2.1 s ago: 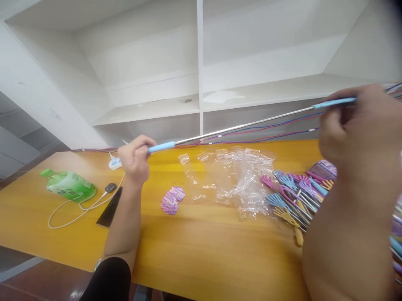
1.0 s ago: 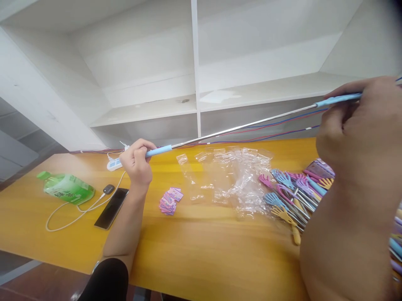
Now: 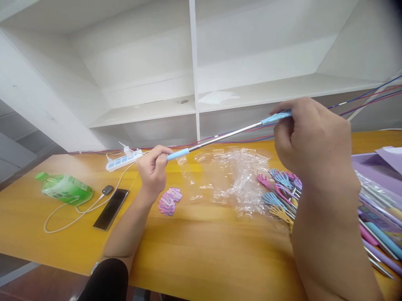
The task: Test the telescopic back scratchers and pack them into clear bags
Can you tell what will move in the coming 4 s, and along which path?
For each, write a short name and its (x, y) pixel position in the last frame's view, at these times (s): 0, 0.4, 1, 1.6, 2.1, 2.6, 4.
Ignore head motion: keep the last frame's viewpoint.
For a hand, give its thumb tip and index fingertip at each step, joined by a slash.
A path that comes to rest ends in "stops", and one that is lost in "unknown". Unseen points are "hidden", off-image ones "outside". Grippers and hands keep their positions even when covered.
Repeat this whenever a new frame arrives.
blue telescopic back scratcher: (221, 137) (223, 139) (207, 154) (208, 159) (195, 147) (182, 138) (173, 142)
clear plastic bag: (189, 179) (189, 179) (189, 179) (189, 179) (189, 179) (190, 175) (190, 151)
left hand: (164, 155)/(173, 158) (164, 156)/(174, 161) (184, 166)/(194, 168) (187, 168)/(196, 172) (183, 156)/(184, 159) (173, 149)/(174, 147) (191, 155)/(186, 152)
right hand: (286, 122)/(273, 112) (290, 122)/(279, 112) (250, 143)/(234, 137) (254, 148)/(234, 138) (228, 142)/(228, 137) (191, 205)/(193, 196) (195, 166)/(193, 170)

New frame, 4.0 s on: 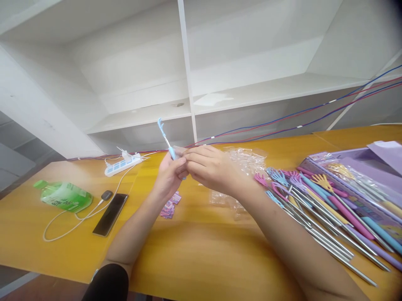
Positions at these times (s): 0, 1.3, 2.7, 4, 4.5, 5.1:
blue telescopic back scratcher: (168, 145) (196, 148) (221, 158) (202, 165) (193, 162) (198, 156)
clear plastic bag: (185, 154) (223, 127) (192, 167) (200, 136) (175, 142) (170, 157)
left hand: (186, 157)/(182, 155) (202, 173)/(193, 152) (196, 166)/(200, 169) (211, 187)/(217, 186) (191, 161)/(196, 165) (186, 154)/(184, 147)
right hand: (191, 168)/(189, 172) (187, 157)/(194, 144) (221, 159)/(208, 153) (207, 165)/(190, 156) (194, 163)/(196, 164) (196, 160)/(197, 164)

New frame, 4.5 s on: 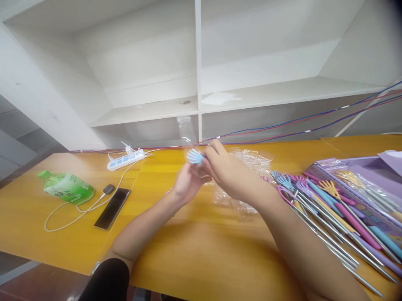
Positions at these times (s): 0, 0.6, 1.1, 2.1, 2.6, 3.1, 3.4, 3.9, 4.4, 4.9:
blue telescopic back scratcher: (201, 160) (207, 155) (208, 156) (206, 155) (210, 159) (205, 159) (205, 159) (208, 159) (200, 145) (195, 146)
clear plastic bag: (188, 138) (181, 153) (184, 150) (190, 151) (190, 150) (188, 145) (187, 147) (191, 151) (164, 136) (167, 136)
left hand: (199, 159)/(204, 163) (195, 152)/(193, 145) (197, 152)/(195, 149) (199, 153)/(207, 153) (197, 153)/(205, 159) (198, 153)/(200, 150) (192, 150)/(196, 151) (202, 156)/(203, 156) (168, 136)/(168, 138) (175, 138)/(175, 141)
right hand: (203, 161)/(204, 163) (205, 158)/(206, 163) (207, 155)/(208, 166) (204, 155)/(202, 146) (204, 160)/(198, 148) (201, 157)/(195, 154) (203, 157)/(200, 141) (202, 160)/(205, 136) (216, 150)/(216, 158) (210, 152)/(207, 143)

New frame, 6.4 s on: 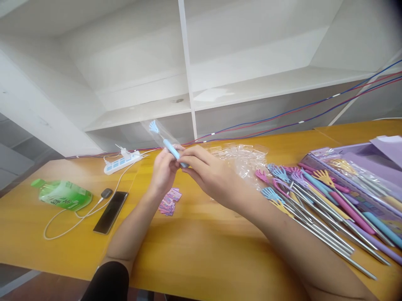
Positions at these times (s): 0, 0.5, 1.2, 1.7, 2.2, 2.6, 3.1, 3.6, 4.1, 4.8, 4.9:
blue telescopic back scratcher: (168, 145) (183, 150) (174, 149) (174, 146) (174, 145) (177, 141) (174, 138) (170, 142) stops
clear plastic bag: (161, 137) (177, 150) (169, 144) (171, 140) (171, 140) (172, 133) (166, 131) (159, 132) stops
left hand: (180, 157)/(182, 151) (196, 167)/(193, 177) (180, 149)/(186, 148) (184, 153)/(187, 151) (185, 154)/(187, 146) (191, 156)/(195, 151) (196, 161)/(197, 152) (197, 162)/(196, 157) (198, 164)/(195, 155) (201, 174)/(201, 165) (200, 177)/(200, 170)
right hand: (188, 168)/(178, 167) (196, 158)/(195, 162) (188, 164)/(188, 170) (183, 170)/(184, 170) (188, 168)/(187, 172) (190, 160)/(193, 162) (193, 156)/(197, 160) (192, 154)/(198, 156) (192, 153)/(199, 152) (188, 165)/(210, 167) (187, 166)/(209, 170)

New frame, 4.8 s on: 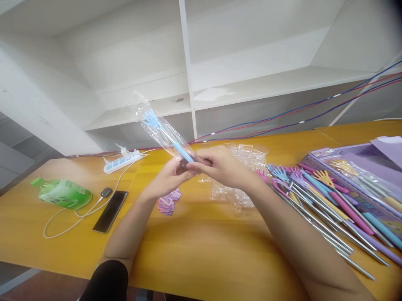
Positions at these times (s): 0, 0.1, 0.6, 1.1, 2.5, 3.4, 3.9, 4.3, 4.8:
blue telescopic back scratcher: (173, 142) (172, 143) (170, 146) (172, 142) (158, 134) (165, 136) (168, 138) (164, 136) (175, 144)
clear plastic bag: (161, 131) (159, 130) (151, 131) (158, 128) (156, 113) (166, 115) (170, 116) (165, 113) (176, 129)
small purple label card: hidden hidden hidden hidden hidden hidden (174, 195) (184, 171) (211, 142)
left hand: (201, 174)/(201, 165) (200, 177)/(200, 170) (196, 172)/(193, 184) (193, 172)/(194, 184) (161, 146)/(164, 148) (166, 149)/(169, 150) (169, 151)/(172, 152) (166, 149)/(169, 151) (177, 151)/(180, 148)
right hand: (188, 165)/(210, 167) (187, 166)/(209, 169) (187, 171)/(193, 182) (191, 165)/(193, 183) (162, 212)/(158, 197) (174, 198)/(172, 198) (176, 197)/(176, 192) (183, 176)/(180, 170) (202, 143)/(197, 144)

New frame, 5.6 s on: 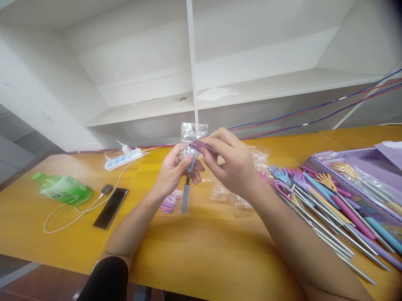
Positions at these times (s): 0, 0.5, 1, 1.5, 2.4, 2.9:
blue telescopic back scratcher: (188, 180) (189, 184) (189, 184) (193, 182) (191, 195) (198, 196)
clear plastic bag: (190, 163) (193, 163) (194, 165) (197, 168) (193, 181) (197, 183)
small purple label card: (200, 146) (194, 147) (202, 139) (208, 136) (200, 154) (198, 154)
left hand: (194, 154)/(194, 152) (200, 161)/(199, 146) (202, 166)/(196, 140) (200, 159)/(200, 139) (194, 156)/(191, 159) (190, 151)/(188, 161)
right hand: (204, 150)/(196, 147) (202, 154)/(196, 154) (210, 145)/(207, 144) (214, 139)/(210, 141) (205, 159)/(204, 157) (206, 157)/(209, 154)

